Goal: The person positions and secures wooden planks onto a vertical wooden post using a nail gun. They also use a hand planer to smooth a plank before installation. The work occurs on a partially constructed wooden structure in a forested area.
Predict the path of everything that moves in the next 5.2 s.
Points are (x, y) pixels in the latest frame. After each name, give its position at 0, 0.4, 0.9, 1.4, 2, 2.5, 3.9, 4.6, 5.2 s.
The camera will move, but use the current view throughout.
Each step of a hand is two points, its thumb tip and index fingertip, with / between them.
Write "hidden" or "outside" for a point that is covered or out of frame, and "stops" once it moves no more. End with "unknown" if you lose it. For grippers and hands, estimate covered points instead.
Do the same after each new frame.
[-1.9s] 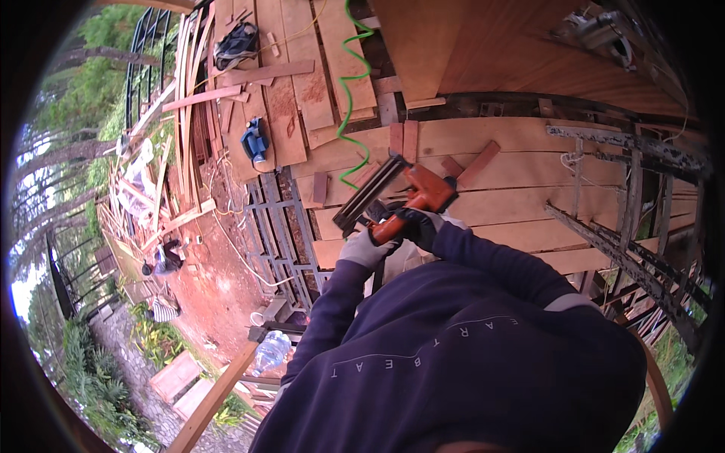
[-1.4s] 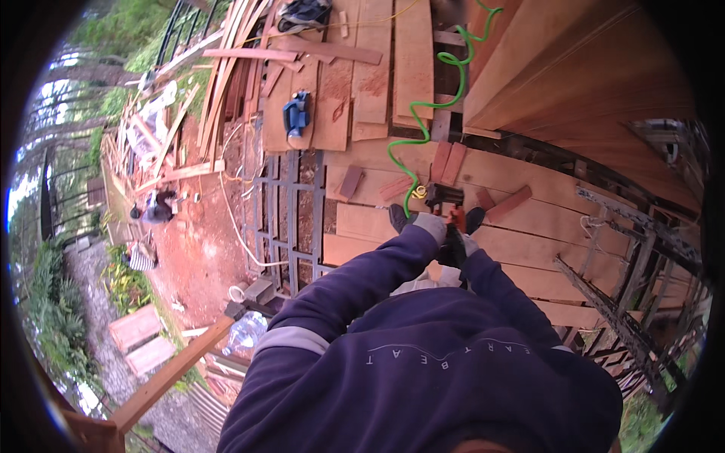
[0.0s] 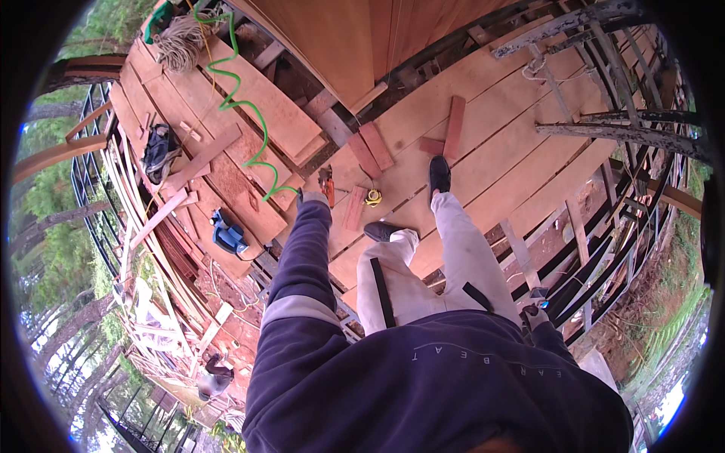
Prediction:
orange pneumatic nail gun: (326, 183) (321, 163) stops
left hand: (323, 195)/(318, 197) (312, 199)/(309, 194) (377, 254)/(369, 252) unknown
right hand: (523, 313)/(524, 310) (520, 301)/(520, 298) (487, 305)/(488, 302) (560, 252)/(553, 252) (518, 292)/(509, 295) (594, 233)/(587, 231) (603, 196)/(597, 203) (684, 152)/(684, 137) unknown

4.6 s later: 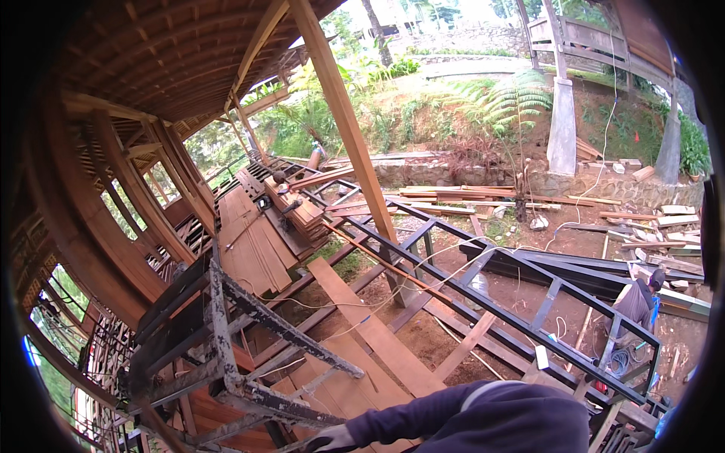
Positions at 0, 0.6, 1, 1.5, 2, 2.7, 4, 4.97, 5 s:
hatchet with wooden handle: (162, 428) outside hidden hidden hidden hidden hidden hidden hidden

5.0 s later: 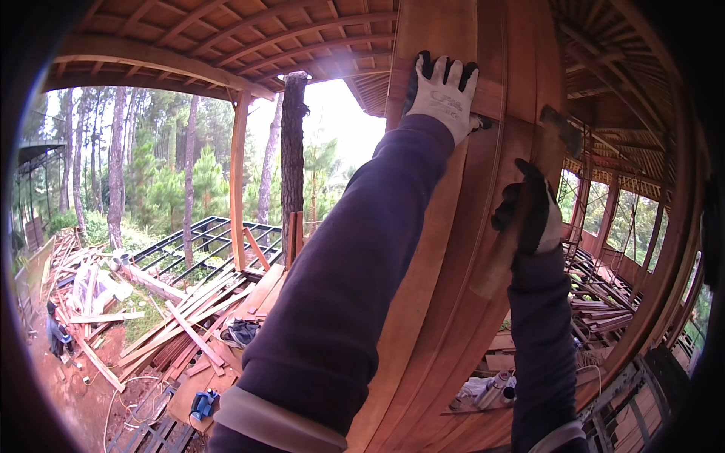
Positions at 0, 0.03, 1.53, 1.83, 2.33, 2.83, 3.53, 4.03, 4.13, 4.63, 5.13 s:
hatchet with wooden handle: (546, 164) (539, 163) (522, 158) (538, 178) (496, 369) (512, 140) (495, 137) (505, 129) (556, 126) (541, 143) (530, 137)
left hand: (478, 117)/(472, 68) (478, 116)/(472, 68) (477, 117)/(471, 67) (472, 117)/(467, 67) (458, 123)/(451, 71) (447, 138)/(437, 88) unknown
right hand: (535, 172)/(513, 163) (531, 173)/(509, 164) (523, 176)/(502, 172) (525, 200)/(510, 192) (489, 391)/(502, 370) (507, 187)/(526, 157) (496, 177)/(513, 160) (511, 172)/(528, 153) (524, 169)/(546, 148) (533, 179)/(553, 160) (522, 180)/(542, 162)

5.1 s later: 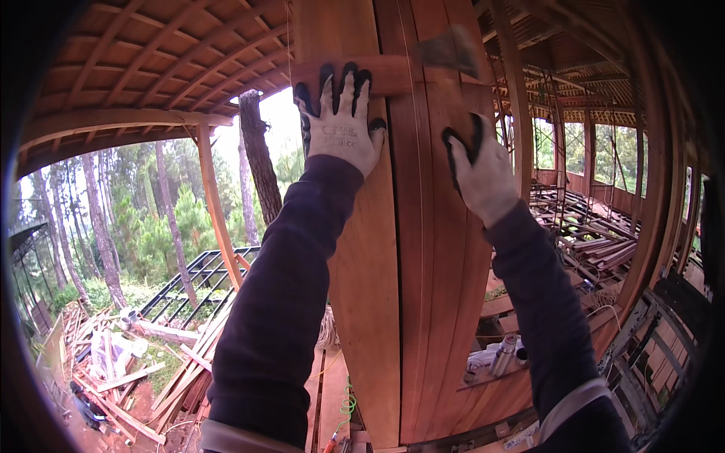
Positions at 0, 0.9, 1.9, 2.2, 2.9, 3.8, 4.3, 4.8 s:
hatchet with wooden handle: (452, 97) (449, 138) (439, 113) (442, 109) (443, 126) (434, 89) (434, 93) (428, 88)
right hand: (455, 143)/(474, 119) (474, 158)/(476, 128) (435, 144)/(444, 131) (441, 143)/(456, 126) (439, 159)/(452, 140) (442, 127)/(454, 109) (447, 121)/(462, 95) (443, 122)/(458, 100)

